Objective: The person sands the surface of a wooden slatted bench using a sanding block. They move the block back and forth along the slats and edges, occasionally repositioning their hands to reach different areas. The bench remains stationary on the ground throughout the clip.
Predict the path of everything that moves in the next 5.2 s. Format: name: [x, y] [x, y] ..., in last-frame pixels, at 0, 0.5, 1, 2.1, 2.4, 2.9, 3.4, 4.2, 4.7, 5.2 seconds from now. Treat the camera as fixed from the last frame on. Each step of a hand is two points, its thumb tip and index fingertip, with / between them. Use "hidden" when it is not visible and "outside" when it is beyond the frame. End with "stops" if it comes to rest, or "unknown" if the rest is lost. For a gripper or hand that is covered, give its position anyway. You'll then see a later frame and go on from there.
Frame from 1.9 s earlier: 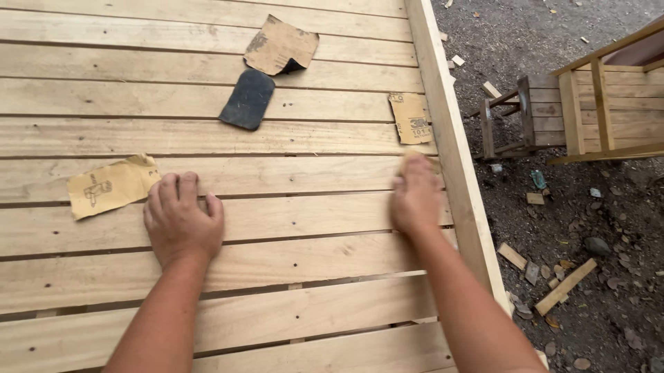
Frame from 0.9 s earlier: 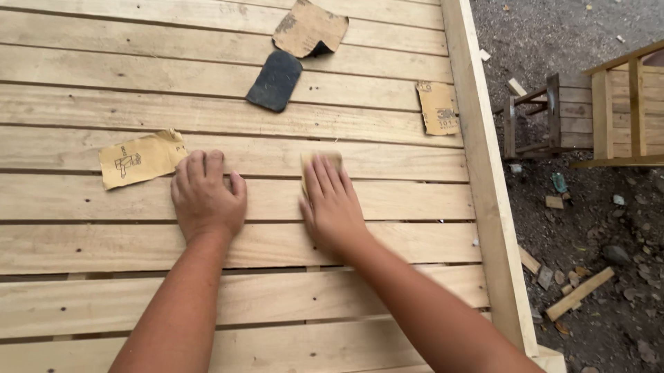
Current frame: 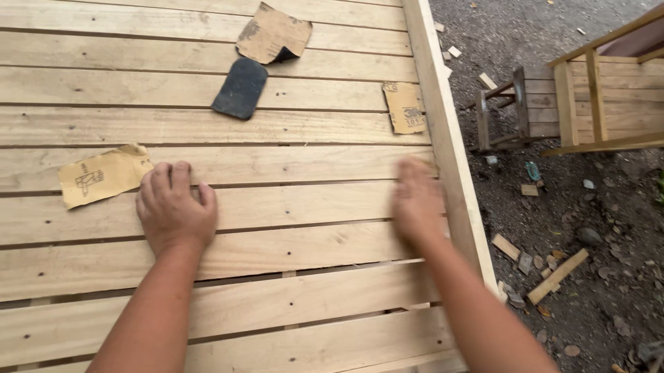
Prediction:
tan sandpaper sheet with curled corner: [415, 169] [301, 188] [278, 215] [290, 241] [314, 233] [308, 251] [421, 237] [356, 246] [382, 240] [413, 234]
left hand: [204, 185]/[184, 167] [206, 181]/[186, 164] [221, 198]/[205, 171] [231, 271]/[240, 255] [324, 257]/[331, 246] [302, 261]/[321, 237] [415, 254]/[430, 243] [354, 262]/[369, 246] [374, 258]/[389, 245] [404, 254]/[418, 242]
right hand: [396, 183]/[400, 158] [297, 219]/[287, 191] [266, 255]/[252, 218] [308, 272]/[290, 262] [336, 275]/[332, 266] [425, 251]/[429, 229] [439, 218]/[457, 196] [437, 218]/[451, 202] [437, 216]/[456, 200] [435, 217]/[453, 205]

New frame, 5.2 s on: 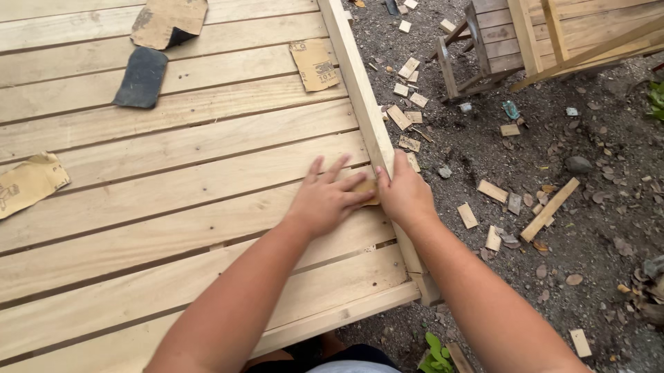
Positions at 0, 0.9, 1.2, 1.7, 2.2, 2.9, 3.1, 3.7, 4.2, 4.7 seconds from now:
tan sandpaper sheet with curled corner: [363, 190] [271, 219] [329, 200] [314, 197] [227, 228] [243, 217] [336, 182] [243, 216] [158, 268] [324, 217]
left hand: [357, 211]/[370, 196] [270, 234]/[285, 212] [339, 221]/[362, 199] [330, 233]/[344, 210] [250, 260]/[260, 232] [267, 250]/[274, 222] [364, 207]/[364, 182] [268, 244]/[273, 226] [188, 275]/[200, 253] [341, 244]/[349, 233]
right hand: [379, 169]/[398, 153] [378, 170]/[396, 153] [374, 160]/[393, 122] [373, 153]/[389, 120] [374, 153]/[389, 121] [375, 151]/[392, 119] [377, 149]/[395, 119] [378, 145]/[402, 112] [374, 145]/[401, 110] [371, 144]/[400, 106]

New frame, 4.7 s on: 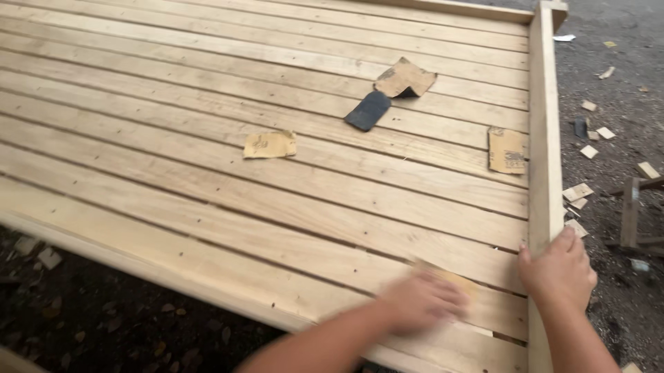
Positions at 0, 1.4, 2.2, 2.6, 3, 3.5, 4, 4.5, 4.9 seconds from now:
tan sandpaper sheet with curled corner: [444, 287] [421, 304] [423, 310] [380, 344] [210, 280] [239, 291] [362, 276] [312, 226] [332, 171]
left hand: [451, 322]/[461, 317] [393, 283]/[401, 279] [304, 236]/[292, 234] [236, 270]/[202, 266] [243, 284]/[212, 273] [253, 276]/[225, 258] [391, 276]/[384, 270] [317, 252]/[316, 247] [329, 192]/[321, 187]
right hand: [523, 247]/[575, 227] [458, 240]/[467, 212] [433, 283]/[408, 272] [406, 336]/[370, 326] [250, 288]/[225, 273] [316, 297]/[290, 290] [391, 261]/[392, 260] [400, 198]/[421, 174] [397, 196]/[427, 177]

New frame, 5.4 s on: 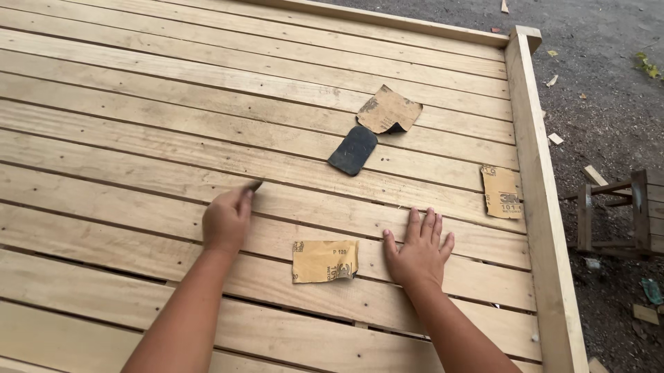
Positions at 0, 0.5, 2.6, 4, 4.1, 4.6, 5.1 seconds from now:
yellow-tan sandpaper sheet with printed logo: [245, 193] [231, 260] hidden [144, 363] [103, 352] outside outside
left hand: [249, 195]/[251, 193] [239, 249]/[236, 253] [259, 266]/[267, 257] [146, 352]/[114, 343] [151, 354]/[111, 347] [191, 329]/[185, 319] [217, 352]/[161, 357]
right hand: [387, 231]/[417, 208] [383, 257]/[399, 219] [429, 265]/[447, 238] [194, 366]/[159, 350] [150, 359]/[119, 339] [230, 366]/[207, 353] outside

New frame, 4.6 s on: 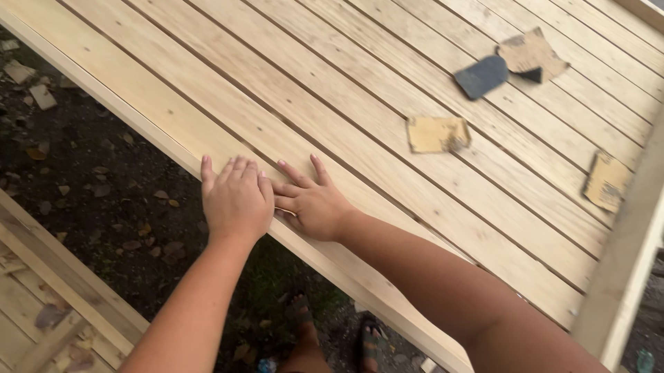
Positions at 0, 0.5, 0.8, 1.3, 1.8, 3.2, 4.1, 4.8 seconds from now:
yellow-tan sandpaper sheet with printed logo: [302, 224] [399, 295] [355, 262] [371, 273] [372, 272] [296, 211] [232, 134] [263, 160]
left hand: [261, 171]/[255, 163] [280, 197]/[239, 175] [271, 204]/[242, 183] [272, 205]/[248, 184] [268, 208]/[254, 187] [246, 159]/[219, 138] [241, 150]/[233, 145] [279, 174]/[269, 178]
right hand: [279, 218]/[263, 200] [422, 318]/[389, 299] [383, 282]/[358, 269] [397, 296]/[372, 280] [389, 294]/[364, 273] [318, 232]/[294, 211] [366, 197]/[361, 181] [441, 226]/[450, 195]

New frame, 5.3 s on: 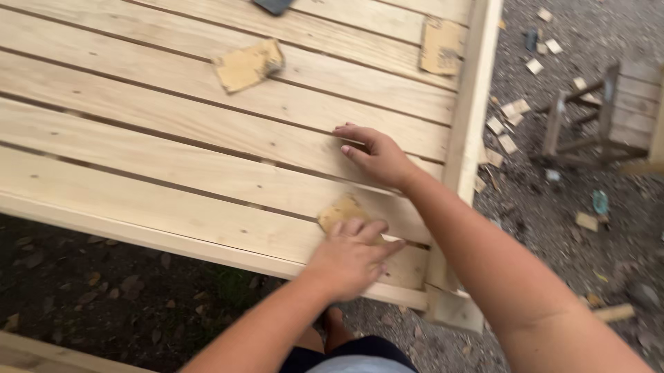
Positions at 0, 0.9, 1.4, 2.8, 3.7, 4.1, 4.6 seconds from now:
tan sandpaper sheet with curled corner: [249, 65] [249, 65] [249, 65] [249, 65] [249, 65] [252, 63] [206, 37]
yellow-tan sandpaper sheet with printed logo: [347, 220] [395, 244] [351, 234] [163, 112] [164, 121] [245, 104] [316, 130]
left hand: [378, 262]/[395, 232] [388, 278]/[406, 273] [353, 276]/[367, 264] [163, 141]/[184, 125] [162, 141]/[184, 123] [242, 116]/[259, 105] [299, 160]/[324, 143]
right hand: [343, 149]/[333, 134] [416, 158]/[423, 139] [413, 157]/[420, 142] [329, 167]/[354, 146] [321, 160]/[343, 140] [334, 162]/[354, 144] [336, 153]/[371, 142]

